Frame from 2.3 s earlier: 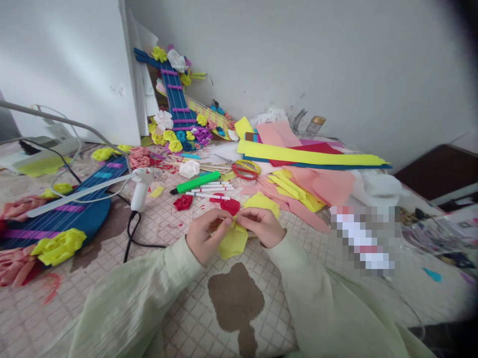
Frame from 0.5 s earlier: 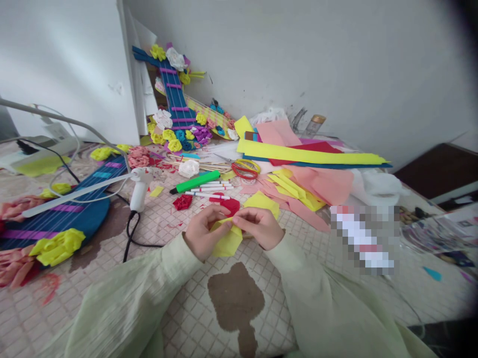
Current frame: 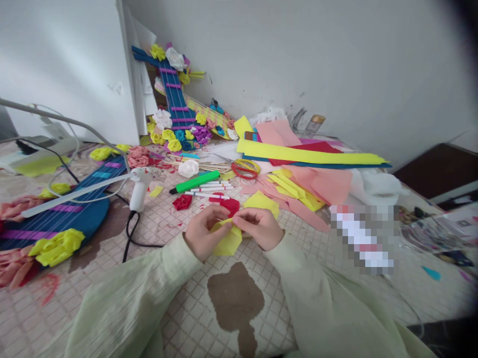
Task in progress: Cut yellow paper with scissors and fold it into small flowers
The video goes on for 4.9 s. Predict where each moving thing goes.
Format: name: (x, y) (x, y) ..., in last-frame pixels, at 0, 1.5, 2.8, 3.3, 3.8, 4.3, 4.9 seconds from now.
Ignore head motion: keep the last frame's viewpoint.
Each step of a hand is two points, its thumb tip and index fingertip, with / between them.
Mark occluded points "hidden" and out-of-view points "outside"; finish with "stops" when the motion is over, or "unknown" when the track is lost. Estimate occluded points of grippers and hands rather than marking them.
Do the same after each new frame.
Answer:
small yellow paper piece: (228, 239) (228, 238) (226, 232) (228, 235) (228, 234) (225, 239) (271, 235)
left hand: (234, 224)/(229, 217) (230, 220)/(225, 214) (232, 221)/(229, 224) (235, 224)/(233, 228) (233, 220)/(232, 225) (232, 220)/(230, 233) (218, 220)/(220, 222)
right hand: (233, 220)/(233, 222) (234, 219)/(234, 221) (235, 218)/(235, 220) (234, 218)/(234, 221) (234, 216)/(234, 219) (247, 232)/(235, 236) (292, 240)/(284, 235)

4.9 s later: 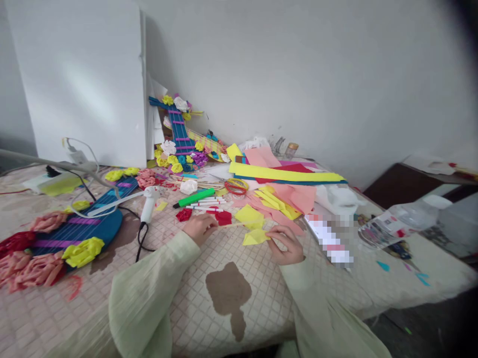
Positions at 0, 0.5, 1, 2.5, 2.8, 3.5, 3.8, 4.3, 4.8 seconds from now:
small yellow paper piece: (255, 237) (230, 221) (228, 234) stops
thin wooden skewer: (226, 226) (221, 220) (216, 215) stops
left hand: (214, 228)/(216, 229) (223, 244)/(224, 227) (220, 241)/(223, 240) (221, 241)/(219, 243) (220, 239)/(217, 243) (220, 238)/(215, 243) (220, 239)/(215, 243) (219, 239)/(215, 235) (219, 239)/(215, 236)
right hand: (271, 239)/(265, 235) (244, 228)/(239, 227) (238, 238)/(236, 241) (236, 241)/(238, 242) (236, 239)/(238, 243) (236, 238)/(239, 243) (236, 238)/(240, 244) (236, 239)/(236, 240) (232, 243)/(224, 246)

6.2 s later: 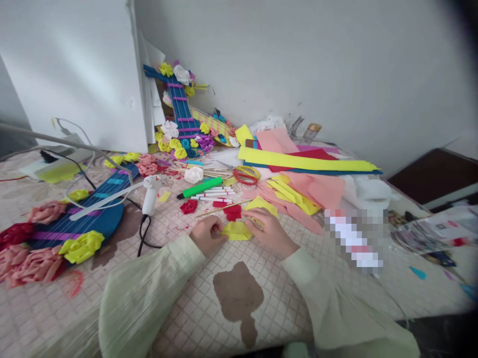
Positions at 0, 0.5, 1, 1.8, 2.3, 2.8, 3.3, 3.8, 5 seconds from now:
small yellow paper piece: (238, 231) (239, 237) (224, 225) (231, 229) (235, 238) stops
left hand: (224, 237)/(220, 233) (220, 218)/(220, 216) (227, 226)/(225, 226) (216, 219)/(218, 216) (222, 244)/(228, 239) (226, 242)/(225, 242) (224, 236)/(224, 238) (226, 244)/(225, 243) (225, 240)/(220, 243)
right hand: (249, 221)/(240, 215) (232, 226)/(230, 227) (237, 212)/(232, 208) (249, 234)/(242, 235) (250, 238)/(246, 242) (245, 240)/(243, 242) (249, 237)/(246, 240) (245, 242)/(243, 243) (243, 238)/(245, 242)

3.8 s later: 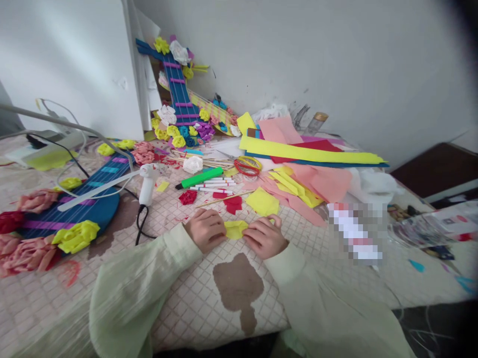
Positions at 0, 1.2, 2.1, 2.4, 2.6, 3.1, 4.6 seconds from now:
left hand: (226, 236)/(225, 235) (225, 232)/(220, 234) (224, 231)/(219, 233) (224, 232)/(218, 230) (223, 232)/(217, 229) (223, 233)/(217, 230) (228, 228)/(226, 226)
right hand: (245, 234)/(244, 235) (243, 230)/(246, 234) (242, 232)/(247, 235) (242, 232)/(236, 231) (239, 235)/(227, 237) (251, 236)/(242, 238) (242, 225)/(237, 224)

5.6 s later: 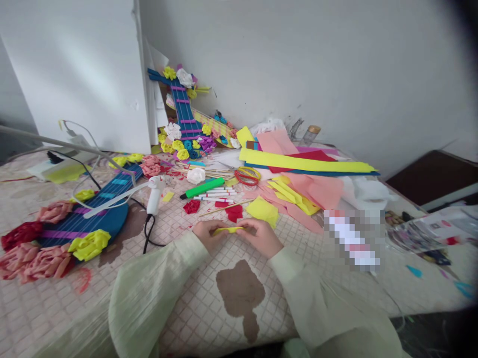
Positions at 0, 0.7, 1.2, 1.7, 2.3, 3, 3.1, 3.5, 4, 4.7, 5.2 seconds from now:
small yellow paper piece: (231, 230) (231, 225) (220, 217) (217, 218) (192, 225) (185, 232) (185, 230) (185, 226) (209, 223) hidden hidden
green pen-shaped tool with black tip: (204, 188) (204, 188) (204, 188) (201, 188) (222, 205) (193, 222) (193, 221) (195, 222) (199, 224) stops
left hand: (228, 232)/(229, 232) (227, 227)/(227, 228) (217, 223)/(216, 225) (210, 224)/(212, 220) (184, 232)/(189, 231) (177, 232)/(184, 231) (177, 233)/(184, 231) (187, 237)/(187, 237) (209, 228)/(209, 224) (215, 195)/(213, 193) (191, 187)/(187, 184)
right hand: (238, 231)/(236, 227) (238, 222)/(237, 221) (231, 194)/(227, 193) (217, 189)/(210, 183) (235, 218)/(233, 208) (207, 234)/(205, 224) (206, 233)/(204, 223) (206, 228)/(204, 217) (213, 225)/(208, 225) (237, 205)/(235, 209) (240, 204)/(239, 210)

